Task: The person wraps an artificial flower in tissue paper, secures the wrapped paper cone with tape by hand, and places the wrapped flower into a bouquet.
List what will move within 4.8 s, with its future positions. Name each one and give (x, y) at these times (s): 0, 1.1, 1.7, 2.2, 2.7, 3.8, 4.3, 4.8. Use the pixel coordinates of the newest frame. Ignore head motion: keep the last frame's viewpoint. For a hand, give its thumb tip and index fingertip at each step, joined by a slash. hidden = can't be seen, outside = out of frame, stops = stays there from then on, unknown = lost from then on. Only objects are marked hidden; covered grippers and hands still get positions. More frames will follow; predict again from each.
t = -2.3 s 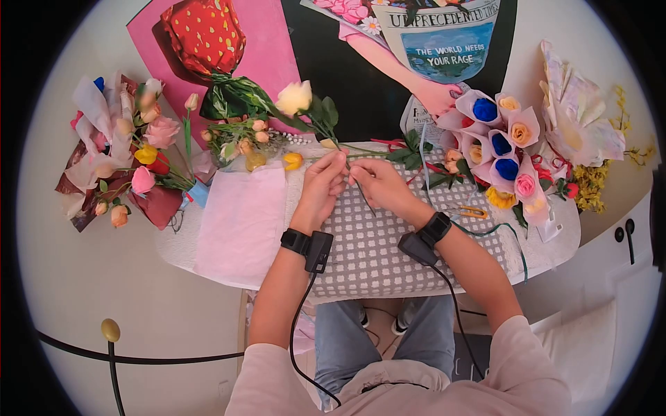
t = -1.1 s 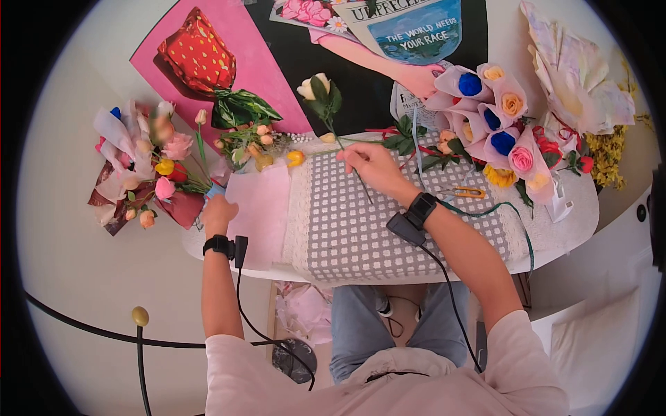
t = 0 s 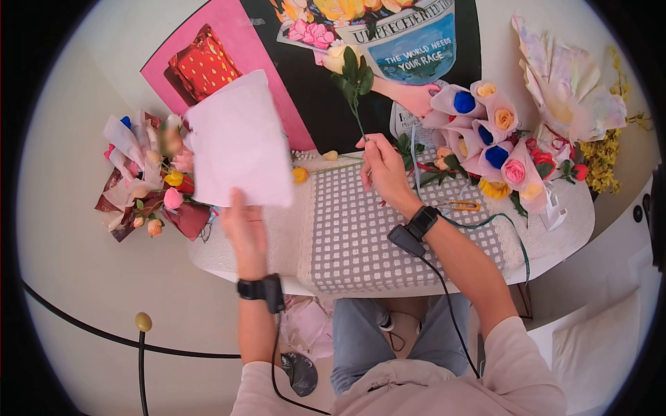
cream artificial rose with leafy stem: (353, 94) (353, 118) (344, 131) (339, 159) (337, 153) (339, 159) stops
pink tissue paper sheet: (239, 144) (316, 163) (315, 180) (295, 184) stops
left hand: (233, 190)/(229, 179) (345, 192)/(346, 178) (325, 197)/(337, 209) (318, 147)/(318, 167) (319, 147)/(321, 160) (308, 151)/(323, 129) (318, 149)/(329, 135) (322, 151)/(331, 145)
right hand: (368, 143)/(358, 152) (358, 167)/(365, 155) (375, 152)/(373, 156) (357, 180)/(359, 184) (352, 181)/(355, 183) (420, 125)/(385, 118) (420, 125)/(380, 122) (416, 127)/(379, 124)

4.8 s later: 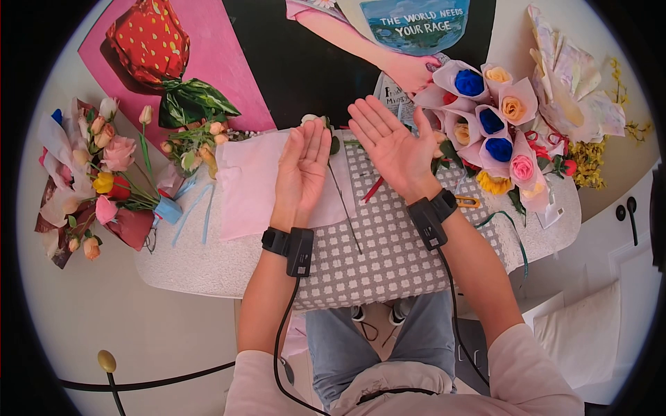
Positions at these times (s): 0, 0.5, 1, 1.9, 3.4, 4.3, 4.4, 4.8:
cream artificial rose with leafy stem: (332, 153) (332, 153) (332, 153) (332, 153) (296, 85) (317, 115) (318, 114) (334, 103)
pink tissue paper sheet: (260, 185) (260, 185) (260, 185) (260, 185) (285, 156) (297, 227) (296, 225) (290, 227)
left hand: (291, 133)/(302, 125) (297, 133)/(301, 131) (299, 135)/(302, 137) (292, 134)/(302, 137) (385, 242)/(387, 246) (317, 148)/(335, 140) (317, 147)/(336, 142) (293, 153)/(305, 150)
right hand: (418, 106)/(367, 99) (406, 108)/(365, 101) (392, 110)/(368, 106) (375, 126)/(362, 135) (344, 136)/(357, 126) (350, 155)/(347, 155) (350, 154)/(347, 155) (362, 142)/(353, 148)

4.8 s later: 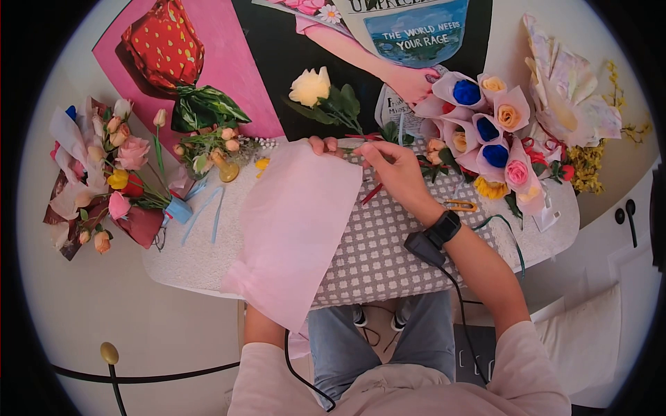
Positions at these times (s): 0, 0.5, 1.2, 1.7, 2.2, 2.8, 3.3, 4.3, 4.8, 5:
cream artificial rose with leafy stem: (339, 113) (333, 105) (314, 107) (321, 112) (316, 119) (322, 104) (314, 104) (311, 104) (304, 104) (300, 109)
left hand: (301, 158)/(313, 156) (292, 156)/(303, 150) (290, 155)/(302, 149) (292, 156)/(304, 150) (290, 157)/(306, 148) (277, 210)/(293, 202) (283, 196)/(300, 188) (275, 217)/(293, 210) (284, 215)/(303, 208) (285, 214)/(305, 208)
right hand: (365, 149)/(357, 154) (361, 155)/(351, 147) (360, 160)/(357, 153) (359, 166)/(354, 158) (353, 171)/(347, 170) (363, 158)/(356, 149) (362, 155)/(360, 149) (358, 159)/(355, 154) (357, 161)/(350, 157) (356, 161)/(350, 156)

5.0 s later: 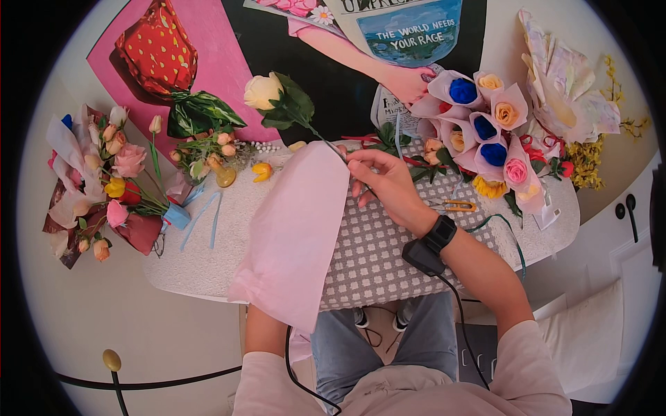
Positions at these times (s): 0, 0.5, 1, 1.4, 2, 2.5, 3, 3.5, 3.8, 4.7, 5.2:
cream artificial rose with leafy stem: (295, 112) (296, 113) (295, 112) (298, 106) (288, 108) (341, 112) (364, 116) (379, 118) (383, 111) (394, 113) (395, 114)
pink tissue paper sheet: (293, 231) (293, 230) (293, 230) (294, 228) (294, 227) (298, 238) (309, 236) (305, 198) (304, 194) (300, 175) (301, 183)
left hand: (282, 219)/(302, 213) (284, 221)/(303, 215) (282, 223)/(302, 217) (289, 220)/(309, 216) (312, 160)/(333, 161) (329, 168)/(333, 184) (360, 170)/(371, 180) (347, 166)/(367, 177) (348, 161)/(367, 163) (356, 162)/(363, 162) (359, 163)/(368, 169)
right hand: (352, 164)/(346, 159) (354, 163)/(344, 158) (351, 164)/(348, 162) (349, 164)/(349, 166) (349, 169)/(347, 168) (376, 142)/(342, 154) (373, 156)/(342, 144) (371, 159)/(357, 135) (368, 149)/(366, 127) (372, 144)/(377, 124) (372, 145)/(367, 131)

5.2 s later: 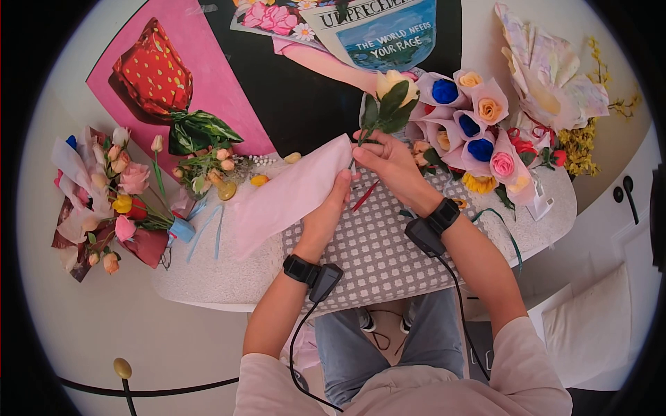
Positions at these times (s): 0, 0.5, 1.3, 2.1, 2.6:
cream artificial rose with leafy stem: (377, 121) (351, 108) (358, 107) (357, 107) (323, 144)
pink tissue paper sheet: (293, 191) (292, 192) (297, 193) (268, 173) (291, 236)
left hand: (346, 169)/(356, 174) (335, 168)/(342, 180) (338, 167)/(347, 177) (300, 177)/(298, 171) (328, 170)/(331, 168)
right hand: (356, 152)/(352, 139) (348, 169)/(346, 160) (347, 163)/(344, 163) (354, 156)/(354, 160) (349, 184)/(352, 187)

